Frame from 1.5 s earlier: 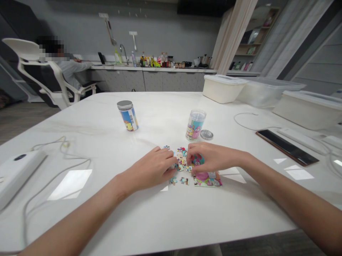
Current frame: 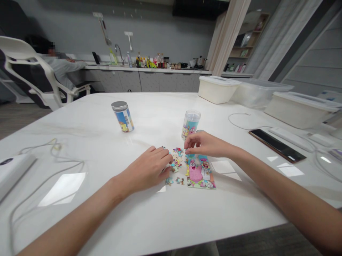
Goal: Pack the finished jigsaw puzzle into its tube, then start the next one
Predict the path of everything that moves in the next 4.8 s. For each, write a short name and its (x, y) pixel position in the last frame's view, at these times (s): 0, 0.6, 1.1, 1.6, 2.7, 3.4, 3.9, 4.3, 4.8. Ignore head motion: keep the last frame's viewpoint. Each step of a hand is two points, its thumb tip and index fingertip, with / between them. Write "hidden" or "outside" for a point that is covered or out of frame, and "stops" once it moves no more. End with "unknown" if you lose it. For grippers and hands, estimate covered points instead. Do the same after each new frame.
left hand: (167, 165)/(167, 168) (170, 163)/(169, 161) (172, 168)/(171, 171) (168, 167)/(162, 171) (169, 174)/(174, 173) (173, 171)/(178, 168) (177, 179)/(187, 175) (187, 197)/(201, 184) (188, 198)/(202, 183)
right hand: (185, 153)/(186, 151) (179, 155)/(177, 154) (188, 163)/(185, 164) (187, 161)/(184, 163) (189, 151)/(185, 151) (207, 172)/(203, 164) (204, 171)/(204, 167) (206, 170)/(205, 164) (208, 168)/(207, 162)

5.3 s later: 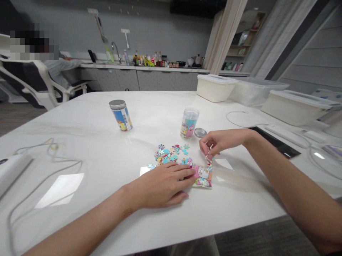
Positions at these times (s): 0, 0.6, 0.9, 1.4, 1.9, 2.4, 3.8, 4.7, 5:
colorful cartoon jigsaw puzzle: (198, 173) (195, 174) (192, 173) (190, 174) (190, 174) (191, 176) (192, 176) (191, 173) (191, 173)
left hand: (187, 195)/(201, 180) (184, 179)/(193, 169) (178, 162)/(178, 162) (168, 153)/(170, 156) (177, 160)/(176, 164) (176, 163)/(173, 170) (174, 163)/(175, 165) (162, 154)/(165, 153) (162, 155)/(166, 155)
right hand: (209, 161)/(210, 156) (193, 163)/(190, 158) (177, 167)/(178, 167) (176, 152)/(173, 152) (176, 166)/(181, 161) (175, 167)/(180, 164) (175, 169)/(178, 169) (180, 146)/(181, 149) (192, 141)/(184, 143)

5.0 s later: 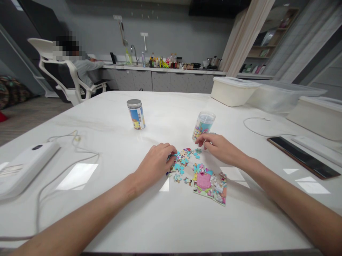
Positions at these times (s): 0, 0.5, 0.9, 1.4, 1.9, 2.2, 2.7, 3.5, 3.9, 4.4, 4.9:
left hand: (173, 157)/(177, 157) (181, 163)/(181, 160) (190, 183)/(195, 174) (190, 179)/(195, 173) (190, 182)/(196, 178) (189, 179)/(196, 176) (180, 161)/(186, 161) (190, 167)/(191, 164) (187, 161)/(189, 162) (187, 162)/(187, 158) (188, 166)/(185, 158)
right hand: (205, 146)/(196, 146) (198, 163)/(197, 158) (207, 179)/(201, 165) (204, 175)/(205, 167) (200, 167)/(202, 168) (198, 165)/(200, 166) (197, 162)/(199, 163) (191, 158)/(193, 158) (189, 156)/(191, 156) (190, 152)/(191, 153) (191, 155)/(189, 156)

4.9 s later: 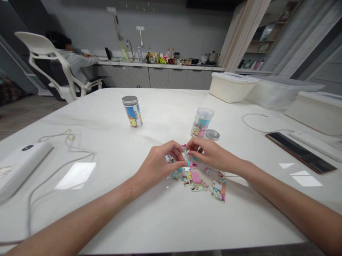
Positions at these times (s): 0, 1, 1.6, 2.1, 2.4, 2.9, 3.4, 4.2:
colorful cartoon jigsaw puzzle: (196, 175) (195, 174) (194, 174) (193, 174) (191, 172) stops
left hand: (187, 164)/(183, 155) (181, 158)/(181, 153) (182, 159)/(183, 155) (186, 161)/(187, 161) (174, 158)/(180, 161) (181, 163)/(184, 159) (180, 160)/(183, 162) (184, 163)/(185, 161)
right hand: (189, 152)/(187, 153) (221, 194)/(216, 181) (209, 172)/(203, 175) (194, 161)/(193, 159) (213, 180)/(206, 172) (217, 182)/(211, 171) (214, 180)/(213, 175) (207, 170)/(207, 168)

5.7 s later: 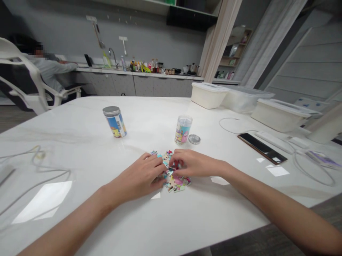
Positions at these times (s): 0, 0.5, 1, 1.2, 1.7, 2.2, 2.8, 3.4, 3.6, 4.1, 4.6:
colorful cartoon jigsaw puzzle: (175, 178) (178, 179) (178, 180) (174, 180) (174, 180) (174, 180) (171, 176) (169, 172) (169, 173) (171, 171) (176, 174)
left hand: (164, 176)/(164, 177) (165, 184)/(165, 181) (166, 182)/(166, 182) (164, 172)/(164, 176) (158, 166)/(161, 166) (161, 169)/(162, 153) (166, 164)/(171, 152) (166, 165)/(171, 154) (167, 165)/(172, 158) (169, 163)/(171, 151) (178, 168)/(176, 150)
right hand: (174, 173)/(172, 170) (174, 158)/(167, 160) (174, 148)/(170, 149) (176, 145)/(171, 147) (180, 147)/(176, 151) (190, 183)/(182, 178) (184, 159)/(179, 161) (179, 157)/(174, 153) (178, 158)/(176, 157) (204, 143)/(198, 143) (184, 174)/(184, 155)

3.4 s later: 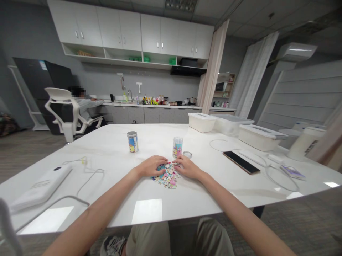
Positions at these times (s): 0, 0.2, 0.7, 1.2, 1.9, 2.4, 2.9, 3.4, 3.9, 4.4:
colorful cartoon jigsaw puzzle: (167, 176) (167, 177) (169, 177) (173, 179) (169, 180) (170, 183) (169, 183) (169, 184) (170, 181) (170, 181)
left hand: (165, 172)/(169, 165) (166, 171)/(170, 167) (167, 169)/(170, 162) (173, 174)/(174, 163) (160, 175)/(162, 170) (161, 174)/(162, 170) (162, 173)/(161, 170) (162, 173)/(164, 170) stops
right hand: (175, 167)/(172, 164) (175, 167)/(173, 167) (193, 156)/(190, 157) (177, 177)/(179, 166) (165, 166)/(160, 164) (166, 173)/(164, 170) (166, 173)/(163, 170) (167, 172)/(166, 171) (166, 164)/(168, 164) (180, 139)/(181, 139)

